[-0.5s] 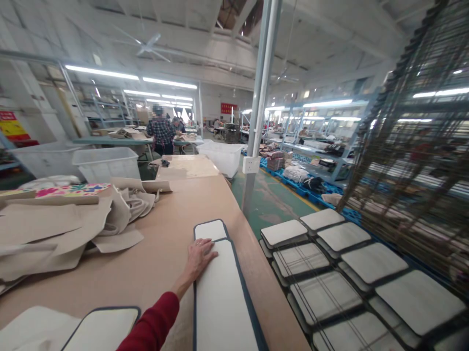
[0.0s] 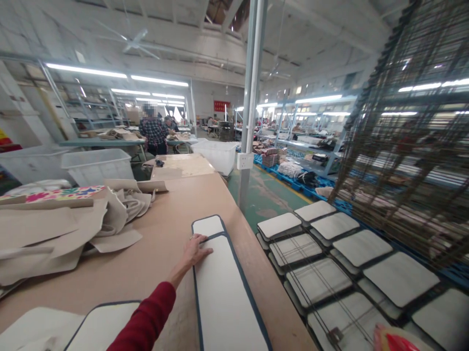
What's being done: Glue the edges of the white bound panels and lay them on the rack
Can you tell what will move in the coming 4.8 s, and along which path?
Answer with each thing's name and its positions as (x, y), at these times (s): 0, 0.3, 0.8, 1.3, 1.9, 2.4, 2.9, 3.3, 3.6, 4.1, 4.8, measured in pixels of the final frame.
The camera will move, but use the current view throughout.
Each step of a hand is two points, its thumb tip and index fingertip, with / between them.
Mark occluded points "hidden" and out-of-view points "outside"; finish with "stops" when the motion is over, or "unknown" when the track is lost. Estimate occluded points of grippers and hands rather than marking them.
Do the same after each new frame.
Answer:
white panel with dark binding: (227, 297) (223, 305) (243, 310) outside outside outside outside outside outside outside outside
left hand: (210, 250)/(208, 240) (213, 260)/(212, 248) (228, 274)/(225, 248) unknown

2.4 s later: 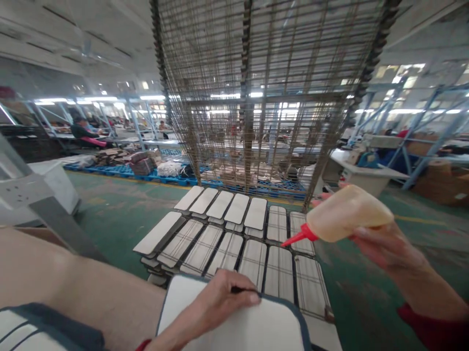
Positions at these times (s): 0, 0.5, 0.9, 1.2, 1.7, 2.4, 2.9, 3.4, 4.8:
white panel with dark binding: (229, 327) (226, 269) (197, 263) (185, 262) (180, 265) (166, 284) (159, 292) (149, 295) (142, 310)
glue squeeze bottle with red nozzle: (344, 214) (314, 207) (289, 200) (276, 200) (273, 200) (286, 208) (283, 215) (279, 227) (295, 246)
left hand: (260, 295)/(250, 312) (260, 248)/(254, 251) (234, 246)/(229, 248) (223, 244)/(218, 245) (215, 241)/(209, 242) (204, 232)/(191, 238) (196, 234)/(184, 242) (189, 234)/(178, 245) (175, 230)/(173, 240)

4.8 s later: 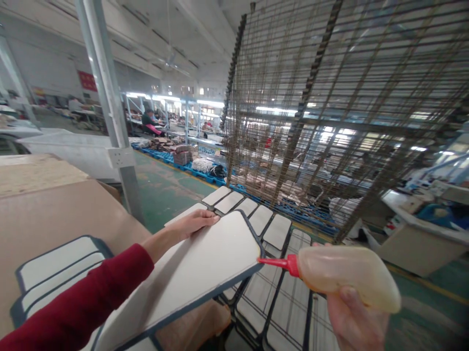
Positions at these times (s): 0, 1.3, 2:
white panel with dark binding: (187, 275) (205, 278) (203, 280)
glue squeeze bottle with red nozzle: (344, 275) (323, 250) (314, 252)
right hand: (341, 277)/(351, 249) (322, 250)/(334, 237) (313, 254)/(319, 242)

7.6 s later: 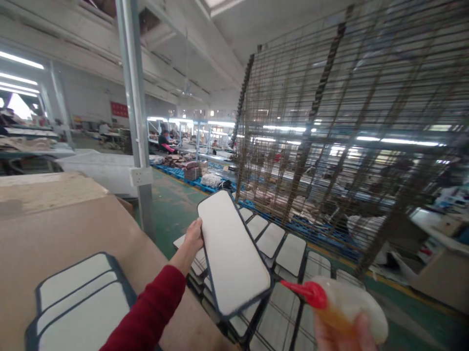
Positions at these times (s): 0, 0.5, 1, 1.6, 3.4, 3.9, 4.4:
white panel with dark binding: (231, 251) (228, 270) (236, 274) (237, 265) (286, 266) (270, 269) (251, 271)
glue squeeze bottle with red nozzle: (350, 307) (408, 263) (408, 265) (381, 261) hidden (379, 339) (399, 275)
left hand: (205, 215)/(206, 217) (232, 224)/(223, 234) (244, 227)/(233, 236) (240, 224)/(232, 233) (276, 250)/(273, 233) (275, 250)/(278, 241) (264, 248)/(269, 248)
right hand: (358, 309)/(344, 293) (419, 268)/(398, 239) (414, 274)/(398, 240) (392, 259)/(387, 239) unknown

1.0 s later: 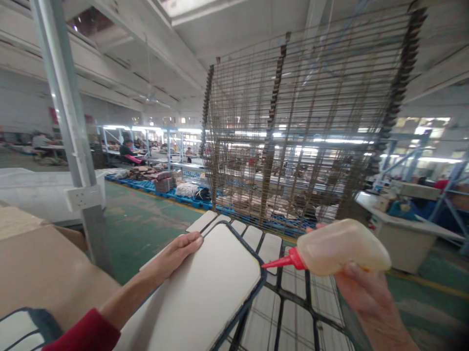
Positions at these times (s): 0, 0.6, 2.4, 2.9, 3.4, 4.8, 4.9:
white panel with dark binding: (198, 295) (202, 284) (256, 271) (240, 278) (215, 288) (212, 282) (212, 280)
glue squeeze bottle with red nozzle: (341, 249) (326, 248) hidden (336, 321) (340, 257) (342, 272) (342, 272)
left hand: (205, 240)/(196, 252) (203, 237)/(196, 248) (245, 256)/(242, 239) (244, 256)/(248, 246) (229, 258)/(235, 257) (222, 253)/(232, 250) (222, 252)/(232, 249)
right hand: (344, 257)/(334, 227) (331, 245)/(330, 227) unknown

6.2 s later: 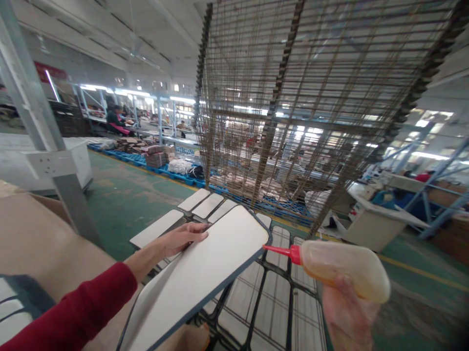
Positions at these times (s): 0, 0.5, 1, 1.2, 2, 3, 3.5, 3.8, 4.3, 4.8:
white panel with dark binding: (202, 270) (202, 271) (204, 273) (203, 276) (199, 283) (201, 272) (203, 263) (200, 257) (200, 252) (202, 265)
glue squeeze bottle with red nozzle: (342, 268) (330, 267) (319, 267) (315, 268) (303, 276) (301, 292) (299, 300) (294, 303) (296, 281) (287, 245)
left hand: (209, 236)/(217, 232) (208, 238)/(214, 235) (207, 238)/(212, 235) (206, 238)/(211, 235) (204, 235)/(207, 233) (204, 226)/(202, 227) (202, 221)/(204, 221) (199, 218)/(200, 218) (200, 216)/(197, 216) (204, 219)/(202, 216)
right hand: (339, 268)/(357, 252) (326, 267)/(340, 253) (316, 270)/(323, 259) (312, 270)/(320, 258) (300, 280)/(309, 253) (302, 298)/(302, 267) (299, 310)/(300, 273) (289, 316)/(295, 277) (290, 286)/(298, 255) (286, 247)/(291, 230)

